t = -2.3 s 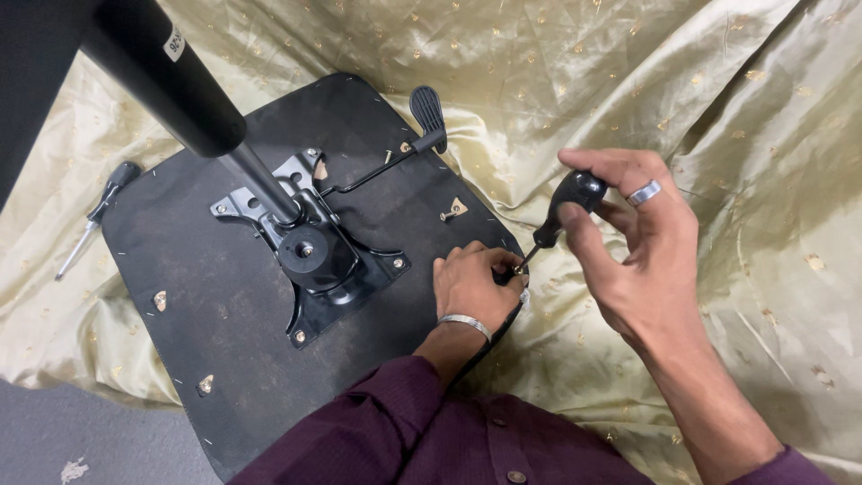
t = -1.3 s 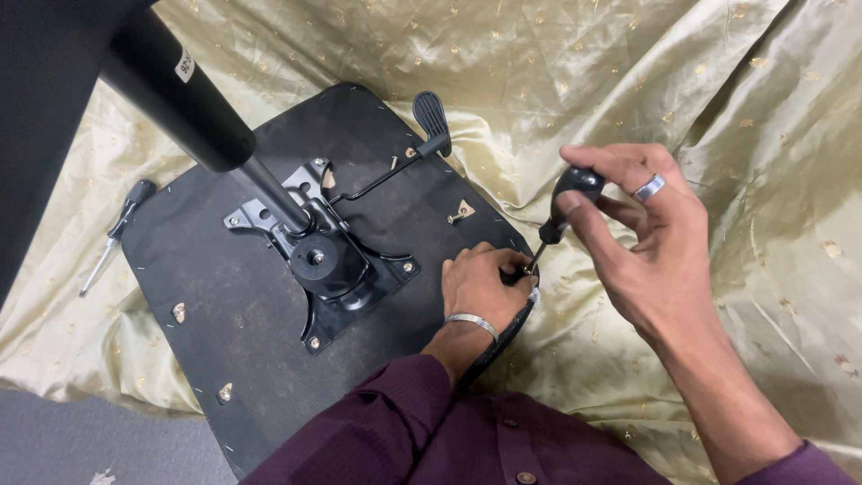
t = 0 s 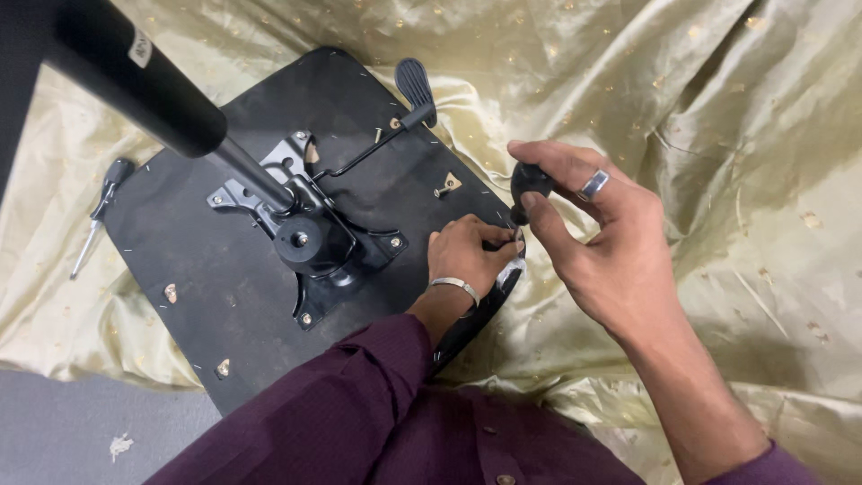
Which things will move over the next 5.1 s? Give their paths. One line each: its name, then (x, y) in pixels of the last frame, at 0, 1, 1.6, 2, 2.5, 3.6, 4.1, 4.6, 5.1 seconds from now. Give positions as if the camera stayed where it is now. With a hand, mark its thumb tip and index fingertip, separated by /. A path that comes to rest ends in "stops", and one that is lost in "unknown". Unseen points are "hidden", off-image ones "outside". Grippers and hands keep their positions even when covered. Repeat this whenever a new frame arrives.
black bulb-handled screwdriver: (527, 195) (542, 186) (552, 179) (545, 182) (542, 181) (548, 186) (546, 178) stops
right hand: (536, 205)/(526, 152) (528, 178)/(534, 129) (562, 170)/(558, 111) (561, 180)/(554, 134) (536, 173)/(536, 124) (542, 177)/(544, 121) (558, 163)/(545, 125) (575, 163)/(541, 127) (557, 156)/(550, 124)

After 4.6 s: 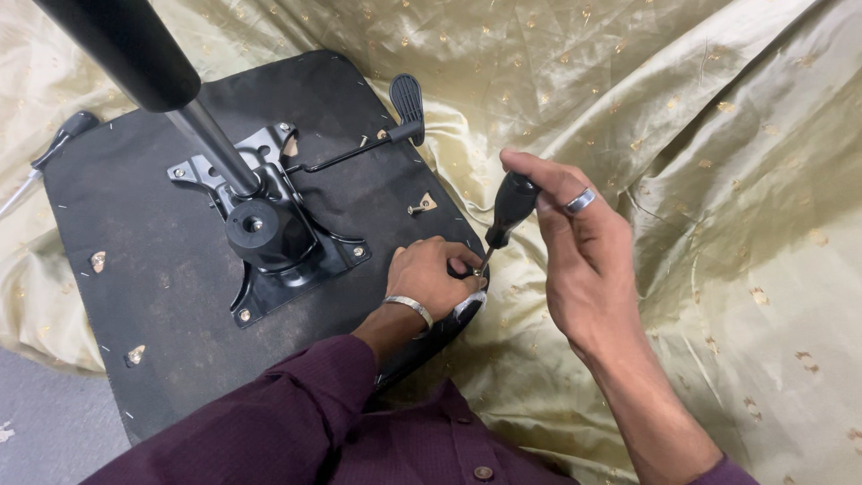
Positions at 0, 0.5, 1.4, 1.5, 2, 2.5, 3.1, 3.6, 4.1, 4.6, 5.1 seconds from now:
black bulb-handled screwdriver: (509, 213) (512, 213) (510, 212) (507, 211) (508, 221) (517, 220) (527, 217) (520, 213) (524, 216) (522, 216) (517, 222)
right hand: (540, 206)/(512, 164) (523, 195)/(521, 163) (505, 207)/(507, 163) (509, 207)/(505, 158) (504, 209)/(505, 170) (519, 218)/(524, 166) (530, 204)/(538, 162) (544, 213)/(530, 166) (550, 215)/(537, 172) (547, 218)/(532, 174) (527, 230)/(529, 190)

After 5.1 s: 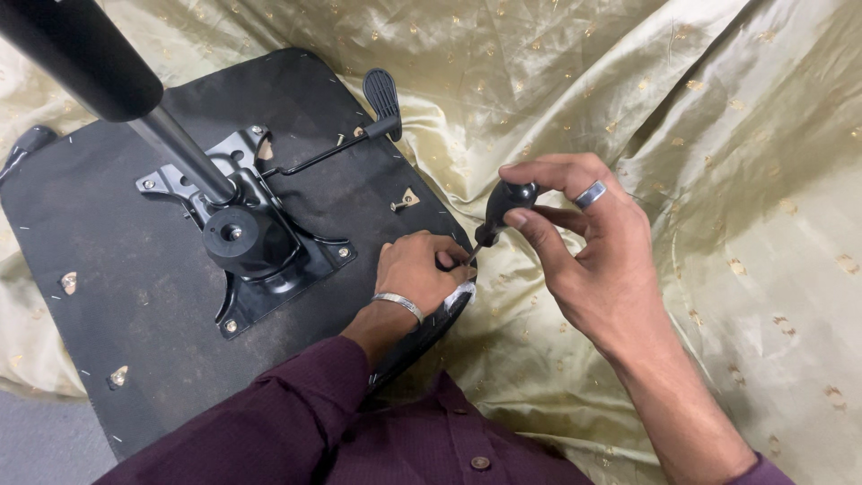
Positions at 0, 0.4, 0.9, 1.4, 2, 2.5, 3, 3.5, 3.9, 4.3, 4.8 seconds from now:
black bulb-handled screwdriver: (502, 210) (500, 219) (494, 209) (501, 206) (494, 206) (498, 204) (501, 206) (497, 200) (503, 205) (484, 205) (490, 204)
right hand: (513, 217)/(512, 177) (498, 211)/(501, 186) (506, 205)/(491, 156) (510, 206)/(508, 152) (506, 199)/(497, 157) (518, 192)/(503, 156) (512, 187)/(509, 159) (496, 189)/(506, 156) (503, 190)/(516, 166) (486, 201)/(495, 170) (497, 197)/(495, 163)

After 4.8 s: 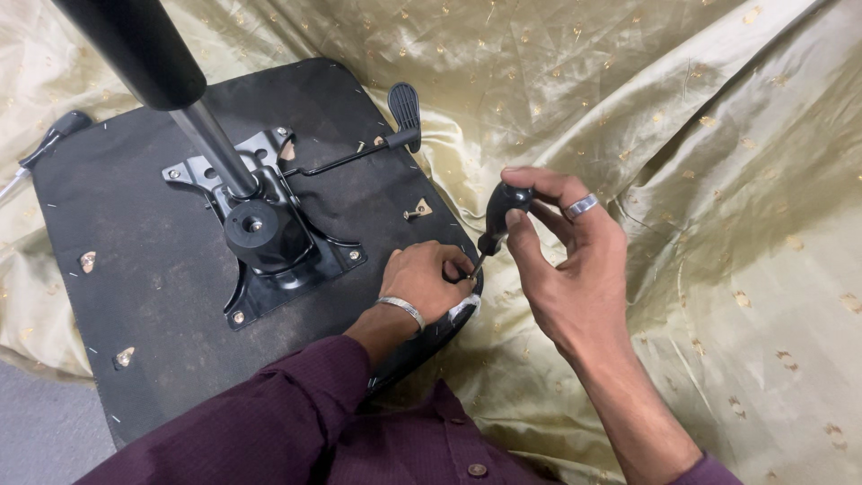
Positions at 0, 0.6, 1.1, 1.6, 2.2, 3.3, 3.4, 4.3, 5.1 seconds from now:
right hand: (507, 213)/(507, 180) (497, 214)/(497, 174) (519, 200)/(527, 158) (495, 226)/(500, 185) (496, 224)/(498, 182) (512, 209)/(512, 177) (509, 212)/(511, 179) (507, 220)/(517, 174) (511, 205)/(508, 176)

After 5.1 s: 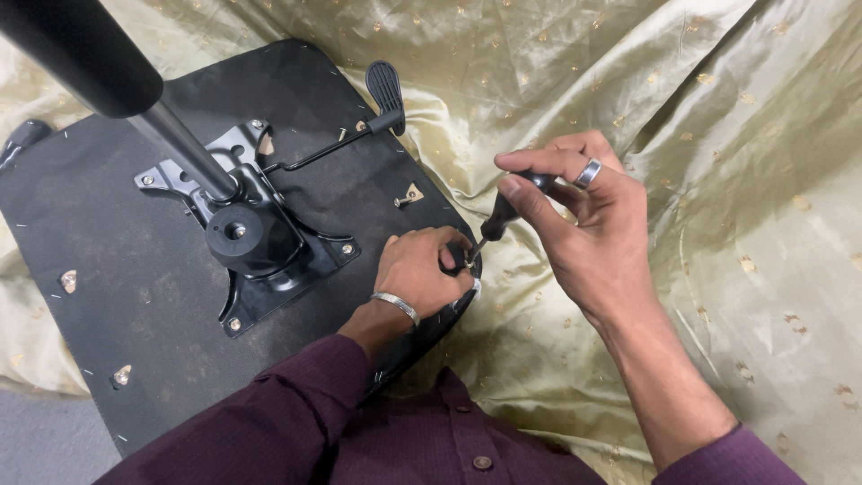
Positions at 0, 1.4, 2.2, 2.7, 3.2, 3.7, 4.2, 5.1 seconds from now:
left hand: (467, 276)/(467, 255) (464, 271)/(470, 260) (467, 269)/(466, 255) (467, 268)/(467, 255) (466, 271)/(470, 258) (468, 271)/(470, 260) (467, 272)/(469, 259) (407, 202)/(401, 197)
right hand: (507, 186)/(502, 155) (517, 189)/(549, 163) (516, 209)/(519, 158) (514, 214)/(503, 158) (524, 193)/(528, 168) (516, 202)/(553, 174) (502, 191)/(566, 177) (510, 186)/(558, 161)

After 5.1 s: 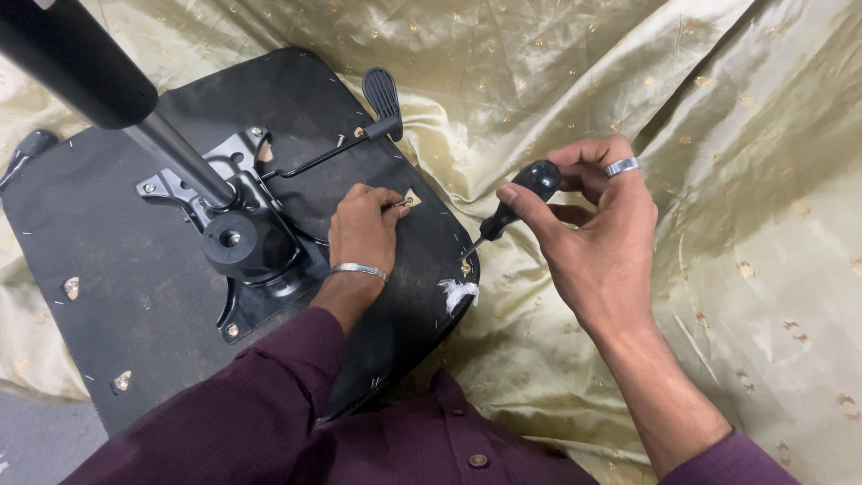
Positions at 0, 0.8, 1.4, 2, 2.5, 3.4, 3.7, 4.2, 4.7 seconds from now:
left hand: (405, 208)/(400, 202) (416, 198)/(416, 187) (414, 198)/(412, 176) (419, 198)/(422, 187) (422, 197)/(419, 182) (426, 197)/(419, 182) (418, 196)/(421, 183) (421, 194)/(418, 186) (413, 182)/(408, 177)

